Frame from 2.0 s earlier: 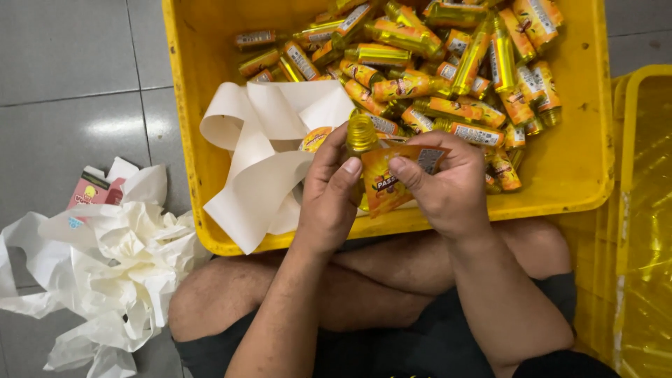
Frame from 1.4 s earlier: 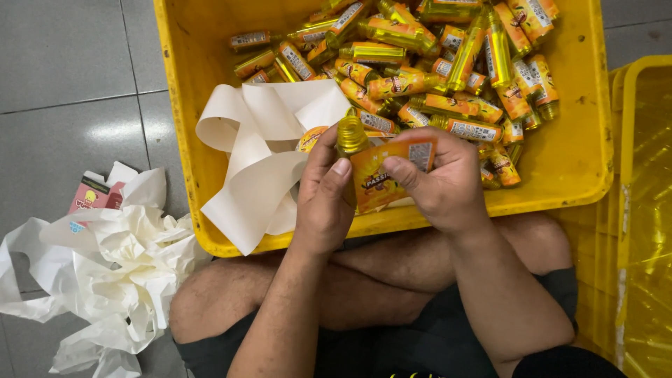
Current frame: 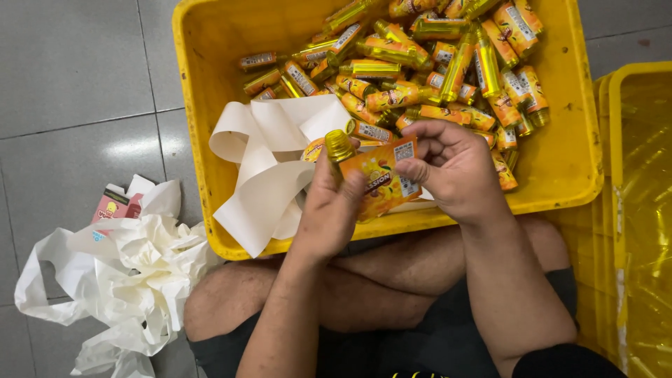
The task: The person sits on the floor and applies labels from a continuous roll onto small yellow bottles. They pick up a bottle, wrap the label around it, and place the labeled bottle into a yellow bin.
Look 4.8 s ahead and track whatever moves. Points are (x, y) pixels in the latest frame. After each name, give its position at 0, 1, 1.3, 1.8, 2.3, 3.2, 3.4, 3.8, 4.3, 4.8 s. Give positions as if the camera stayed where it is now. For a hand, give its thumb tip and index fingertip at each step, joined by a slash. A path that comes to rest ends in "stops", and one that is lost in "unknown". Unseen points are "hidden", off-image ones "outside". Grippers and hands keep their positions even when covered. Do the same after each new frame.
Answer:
small yellow bottle: (349, 168) (354, 167) (365, 169) (360, 171) (361, 161) (343, 166) (326, 155) (365, 64) (396, 79) (396, 79)
orange Passion label: (382, 178) (383, 173) (382, 173) (373, 178) (368, 167) (352, 171) (337, 156) (370, 73) (396, 80) (396, 80)
label roll with white backing strip: (278, 166) (278, 166) (278, 166) (278, 166) (278, 166) (278, 166) (278, 166) (278, 166) (333, 152) (327, 146)
left hand: (357, 179)/(356, 150) (372, 193)/(357, 134) (380, 198)/(368, 142) (368, 195)/(370, 152) (361, 179)/(360, 143) (360, 174)/(361, 159) (328, 165)/(323, 164) (331, 171)/(256, 116) (331, 179)/(336, 151) (349, 183)/(348, 163)
right hand: (398, 165)/(407, 133) (401, 149)/(410, 117) (401, 149)/(415, 118) (393, 154)/(408, 127) (385, 149)/(404, 130) (359, 185)/(380, 130) (358, 173)/(363, 139) (393, 134)/(399, 113) (403, 168)/(399, 154) (374, 192)/(381, 169)

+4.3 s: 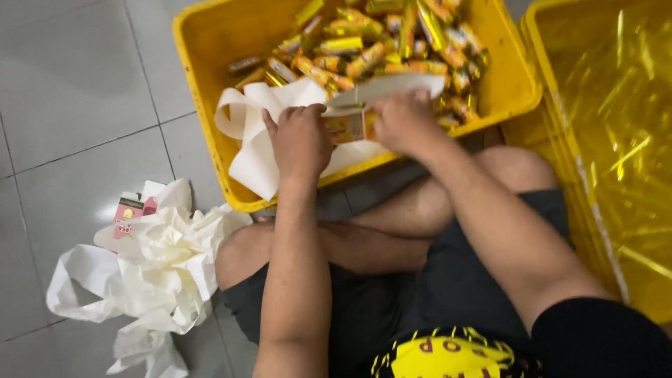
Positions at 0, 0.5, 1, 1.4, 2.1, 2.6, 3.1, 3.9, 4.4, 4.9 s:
small yellow bottle: hidden hidden hidden hidden hidden hidden hidden (541, 156) (334, 108) (328, 112)
orange Passion label: hidden (356, 107) (355, 65) (376, 63) (527, 166) (637, 190) outside (629, 176) (416, 106) (380, 109)
label roll with white backing strip: (320, 128) (318, 118) (312, 120) (310, 129) (280, 158) stops
left hand: (321, 136)/(322, 113) (335, 122)/(332, 112) (352, 117)/(336, 83) (345, 124)/(331, 86) (513, 178)/(499, 133) (651, 198)/(663, 152) outside (546, 178)/(537, 156) (331, 122)/(319, 94) (322, 119)/(312, 101)
right hand: (378, 120)/(373, 114) (356, 128)/(358, 102) (369, 99)/(362, 76) (390, 92)/(374, 79) (545, 181)/(597, 130) (655, 202)/(659, 206) outside (635, 189)/(649, 188) (419, 109)/(427, 89) (378, 105)/(383, 98)

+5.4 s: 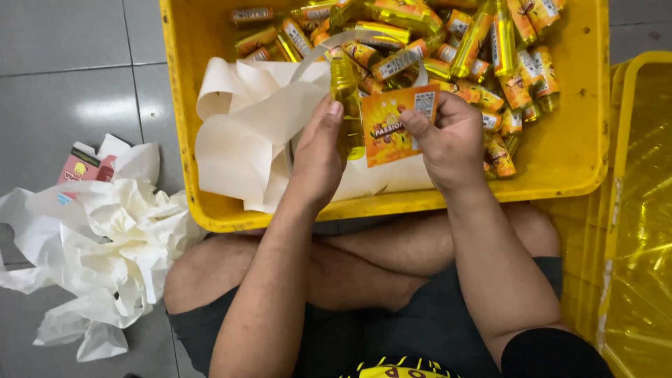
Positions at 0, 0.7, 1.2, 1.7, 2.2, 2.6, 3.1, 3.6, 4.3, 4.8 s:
small yellow bottle: (346, 103) (348, 112) (340, 115) (342, 117) (343, 118) (345, 119) (342, 124) (352, 120) (341, 130) (354, 135)
orange Passion label: (398, 126) (384, 132) (378, 133) (376, 136) (377, 137) (375, 136) (370, 136) (382, 135) (366, 144) (381, 145)
left hand: (335, 108)/(349, 81) (331, 113)/(349, 86) (325, 117)/(350, 89) (327, 118)/(352, 92) (329, 120)/(354, 91) (329, 122)/(353, 93) (336, 134)/(355, 94) (384, 181)/(369, 102) (275, 119)/(353, 116) (367, 153)/(367, 96)
right hand: (405, 115)/(409, 109) (384, 127)/(392, 118) (379, 128)/(388, 121) (377, 131)/(386, 123) (376, 130)/(386, 122) (377, 132)/(387, 124) (396, 122)/(394, 117) (417, 120)/(411, 124) (395, 125)/(396, 136) (413, 115)/(413, 138)

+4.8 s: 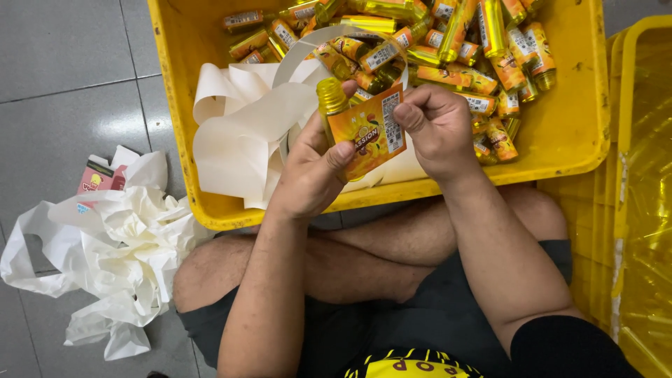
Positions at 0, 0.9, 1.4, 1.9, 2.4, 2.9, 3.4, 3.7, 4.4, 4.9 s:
small yellow bottle: (339, 124) (359, 148) (356, 139) (352, 128) (344, 131) (322, 135) (328, 143) (452, 25) (530, 51) (530, 51)
orange Passion label: (368, 132) (371, 152) (367, 144) (362, 132) (355, 137) (333, 131) (342, 143) (457, 39) (534, 54) (534, 54)
orange Passion label: hidden hidden hidden hidden hidden hidden hidden hidden (377, 130) (361, 101)
label roll with white backing strip: (268, 131) (268, 131) (268, 131) (268, 131) (268, 131) (268, 131) (268, 131) (268, 131) (287, 113) (284, 111)
left hand: (352, 142)/(350, 84) (361, 180)/(365, 134) (359, 160)/(362, 124) (349, 140)/(355, 108) (364, 150)/(348, 106) (331, 132)/(316, 124) (340, 127)/(333, 137) (371, 146)/(334, 89) (346, 140)/(344, 134) (351, 149)/(339, 129)
right hand: (398, 100)/(400, 123) (385, 118)/(390, 131) (379, 115)/(385, 132) (375, 111)/(382, 121) (361, 133)/(377, 126) (348, 150)/(352, 121) (340, 160)/(342, 133) (482, 55)/(481, 46) (406, 99)/(398, 92) (345, 138)/(359, 114)

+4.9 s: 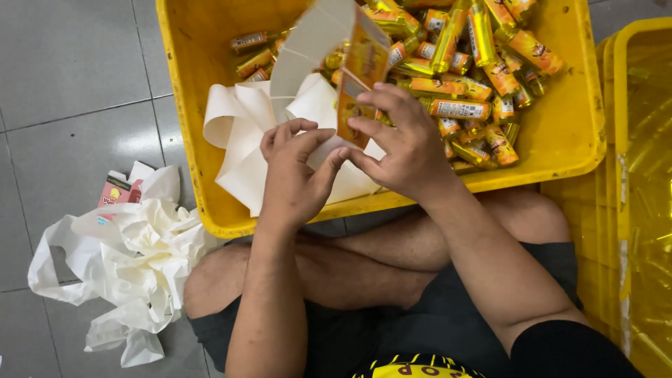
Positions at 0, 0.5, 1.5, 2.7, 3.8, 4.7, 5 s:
small yellow bottle: hidden hidden hidden hidden (270, 145) (301, 144) (306, 143)
orange Passion label: (355, 110) (351, 130) (546, 239) outside (357, 144) (365, 155) (371, 153)
label roll with white backing strip: (289, 124) (282, 128) (283, 146) stops
left hand: (347, 156)/(336, 138) (341, 159)/(339, 140) (486, 304)/(482, 223) (661, 217)/outside (267, 167)/(256, 128) (290, 144)/(289, 114) (290, 143)/(295, 112)
right hand: (342, 146)/(353, 122) (362, 150)/(352, 136) (567, 265)/(558, 239) outside (365, 156)/(376, 133) (370, 151)/(368, 141) (372, 149)/(372, 142)

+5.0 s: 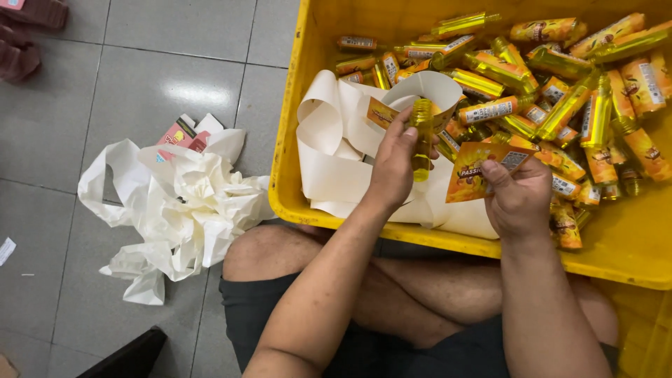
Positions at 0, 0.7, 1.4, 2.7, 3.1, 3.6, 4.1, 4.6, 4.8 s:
small yellow bottle: (421, 139) (441, 150) (444, 157) (447, 157) (442, 153) (430, 146) (441, 148) (441, 154) (433, 150)
orange Passion label: (486, 171) (482, 182) (479, 179) (474, 179) (464, 177) (456, 159) (469, 165) (462, 171) (464, 169)
left hand: (410, 133)/(420, 106) (434, 147)/(444, 116) (435, 149)/(454, 125) (433, 151)/(454, 132) (428, 151)/(451, 125) (458, 178)/(435, 112) (463, 198)/(437, 118) (427, 108)/(458, 111) (433, 146)/(440, 135)
right hand: (489, 168)/(493, 161) (483, 171)/(485, 178) (483, 170)/(483, 179) (476, 171)/(476, 178) (488, 163)/(474, 186) (490, 144)/(478, 172) (507, 146)/(498, 179) (490, 156)/(487, 186) (488, 153)/(483, 174)

